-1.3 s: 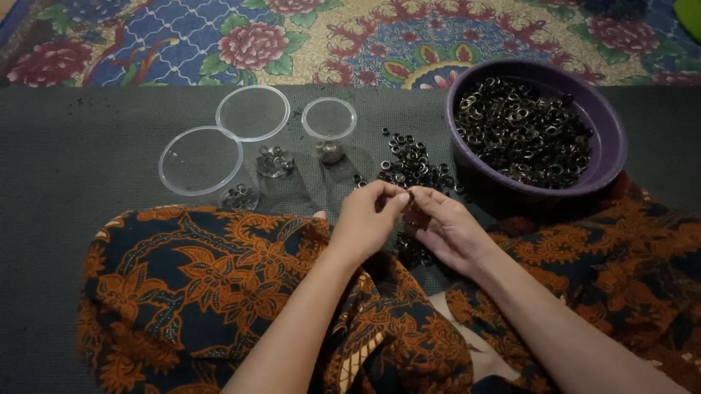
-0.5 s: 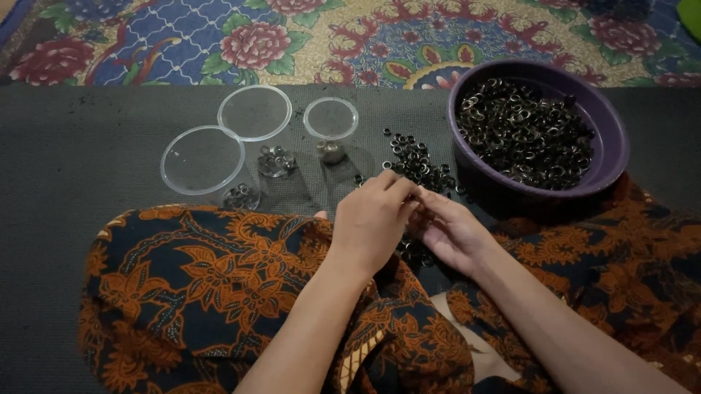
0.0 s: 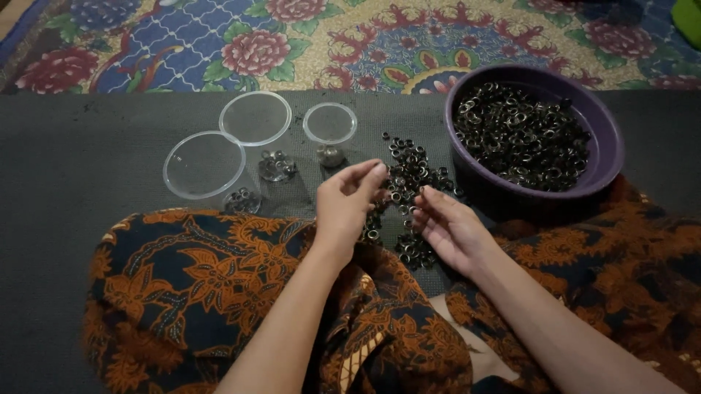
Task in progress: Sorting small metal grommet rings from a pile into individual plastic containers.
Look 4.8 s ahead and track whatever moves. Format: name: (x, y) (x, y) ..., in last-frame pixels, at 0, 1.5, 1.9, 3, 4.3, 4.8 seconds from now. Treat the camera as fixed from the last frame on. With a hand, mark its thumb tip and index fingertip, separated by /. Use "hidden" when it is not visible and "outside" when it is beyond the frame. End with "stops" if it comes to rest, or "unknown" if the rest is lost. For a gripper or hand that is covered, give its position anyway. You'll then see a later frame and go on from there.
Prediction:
dark metal grommet ring: (386, 167) (192, 145) (228, 108) hidden hidden hidden
left hand: (384, 170)/(380, 163) (183, 160)/(168, 136) (228, 118)/(217, 107) (344, 115)/(331, 107) (407, 207)/(407, 197) (407, 194)/(410, 193)
right hand: (430, 188)/(423, 191) (429, 194)/(421, 197) (424, 193)/(420, 193) (391, 248)/(396, 236) (420, 202)/(417, 197) (429, 192)/(424, 189)

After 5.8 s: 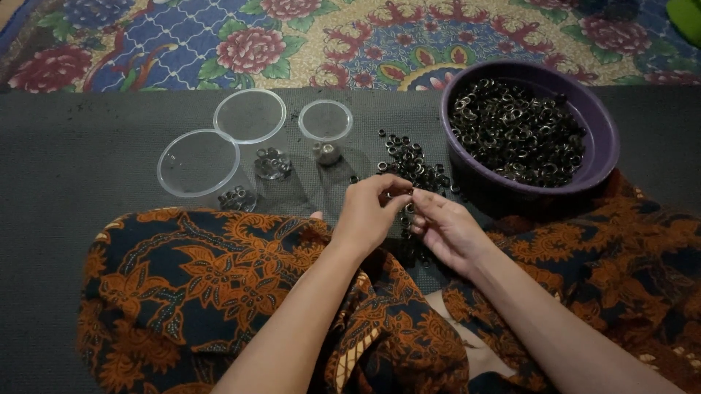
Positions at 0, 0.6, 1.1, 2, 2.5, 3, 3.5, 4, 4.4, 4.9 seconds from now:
dark metal grommet ring: hidden hidden hidden (404, 200) (193, 136) hidden hidden hidden hidden hidden
dark metal grommet ring: hidden hidden hidden hidden hidden hidden (399, 201) (404, 199) (406, 198) (384, 166)
left hand: (404, 199)/(410, 188) (406, 191)/(404, 195) (280, 91)/(282, 99) (400, 213)/(402, 204) (199, 130)/(177, 138) (404, 220)/(394, 208) (397, 211)/(396, 204) (395, 203)/(398, 206) (397, 200)/(401, 200) (388, 170)/(385, 175)
right hand: (416, 192)/(407, 193) (417, 191)/(408, 189) (428, 199)/(420, 190) (408, 198)/(399, 204) (404, 225)/(408, 205) (410, 215)/(412, 217) (402, 204)/(401, 201) (414, 195)/(404, 196) (412, 198)/(404, 201) (421, 196)/(414, 198)

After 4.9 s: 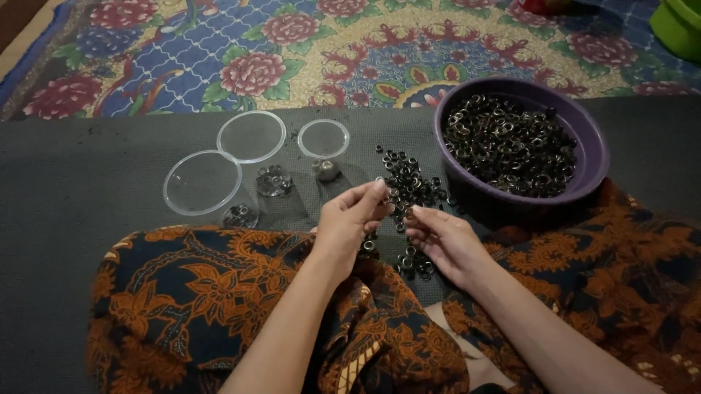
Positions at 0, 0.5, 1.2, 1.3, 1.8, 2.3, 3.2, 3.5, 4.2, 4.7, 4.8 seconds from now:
dark metal grommet ring: (411, 209) (414, 207) (395, 216) (393, 215) hidden hidden hidden hidden hidden hidden hidden
left hand: (384, 185)/(382, 190) (233, 128)/(230, 131) (388, 224)/(390, 221) (388, 221)/(390, 221) (333, 148)/(326, 130) (386, 225)/(387, 220) (383, 225)/(385, 229) (386, 228)/(390, 234) (358, 150)/(357, 161) (409, 182)/(390, 200) (416, 200)/(408, 209)
right hand: (418, 209)/(412, 211) (420, 207)/(414, 211) (398, 218)/(394, 219) (402, 214)/(399, 213) (398, 236)/(404, 221) (404, 233)/(407, 225) (407, 223)/(405, 219) (409, 225)/(406, 218) (409, 211)/(413, 212) (414, 202)/(415, 203) (416, 205)/(416, 205)

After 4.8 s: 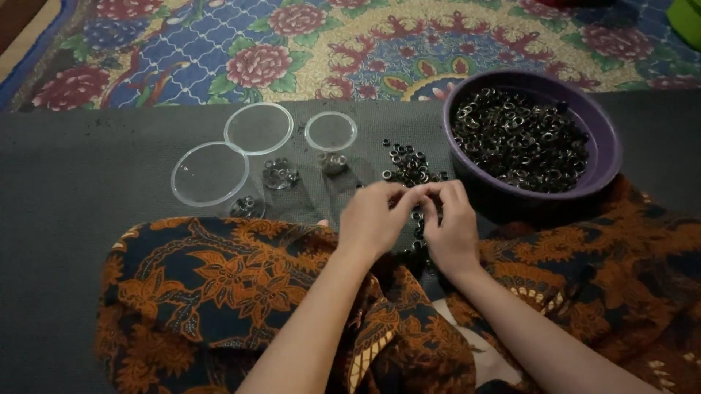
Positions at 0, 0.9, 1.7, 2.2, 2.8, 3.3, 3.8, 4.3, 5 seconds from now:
dark metal grommet ring: (421, 194) (405, 202) (288, 180) (190, 161) hidden hidden hidden hidden hidden
left hand: (421, 192)/(414, 202) (401, 203)/(402, 204) (261, 125)/(264, 128) (197, 169)/(197, 159) (383, 212)/(381, 195) (384, 205)/(382, 197) (408, 193)/(408, 193) (414, 197)/(415, 199) (408, 200)/(413, 207)
right hand: (421, 198)/(422, 198) (406, 212)/(406, 203) (422, 203)/(417, 191) (432, 208)/(425, 195) (405, 221)/(399, 201) (405, 223)/(408, 221) (414, 205)/(409, 198) (416, 207)/(413, 193) (413, 210)/(413, 194)

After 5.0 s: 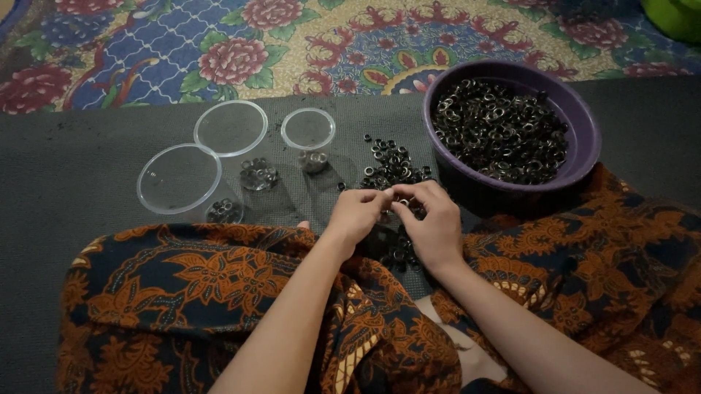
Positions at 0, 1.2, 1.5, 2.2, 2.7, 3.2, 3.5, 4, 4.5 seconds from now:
dark metal grommet ring: (391, 195) (393, 185) (392, 188) (393, 188) (380, 158) (243, 86) hidden hidden hidden
left hand: (390, 196)/(395, 203) (383, 188)/(379, 189) (390, 187)/(392, 196) (393, 188)/(394, 196) (381, 165)/(380, 162) (248, 98)/(238, 80) (238, 113)/(228, 103) (360, 228)/(362, 221) (385, 211)/(389, 198)
right hand: (394, 207)/(393, 190) (389, 202)/(398, 180) (389, 203)/(392, 184) (395, 202)/(395, 187) (390, 205)/(399, 184) (397, 206)/(398, 186) (402, 206)/(400, 187) (387, 222)/(390, 213) (393, 199)/(385, 208)

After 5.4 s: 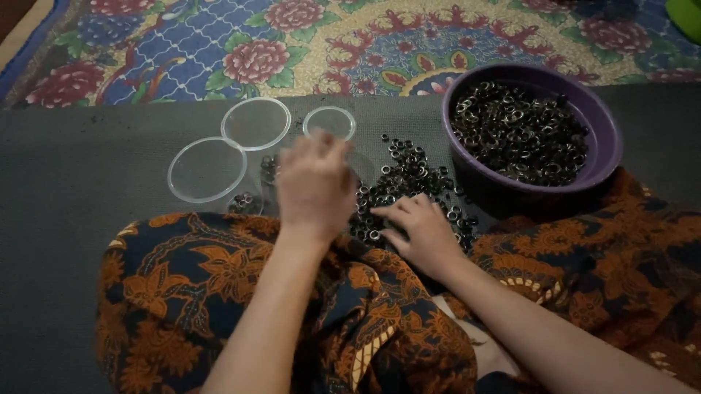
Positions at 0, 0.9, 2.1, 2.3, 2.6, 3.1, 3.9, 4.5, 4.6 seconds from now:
dark metal grommet ring: hidden hidden (412, 187) (408, 188) (406, 189) (226, 119) hidden hidden hidden
left hand: (342, 169)/(348, 151) (364, 220)/(365, 220) (410, 194)/(408, 196) (404, 192)/(405, 194) (405, 189)/(403, 191) (233, 117)/(222, 116) (393, 205)/(398, 197) (338, 153)/(329, 139) (382, 185)/(378, 170)
right hand: (386, 232)/(378, 213) (386, 224)/(384, 216) (418, 188)/(409, 186) (414, 194)/(412, 186) (412, 194)/(409, 186) (415, 196)/(410, 196) (402, 198)/(391, 207) (444, 209)/(460, 191) (435, 212)/(469, 197)

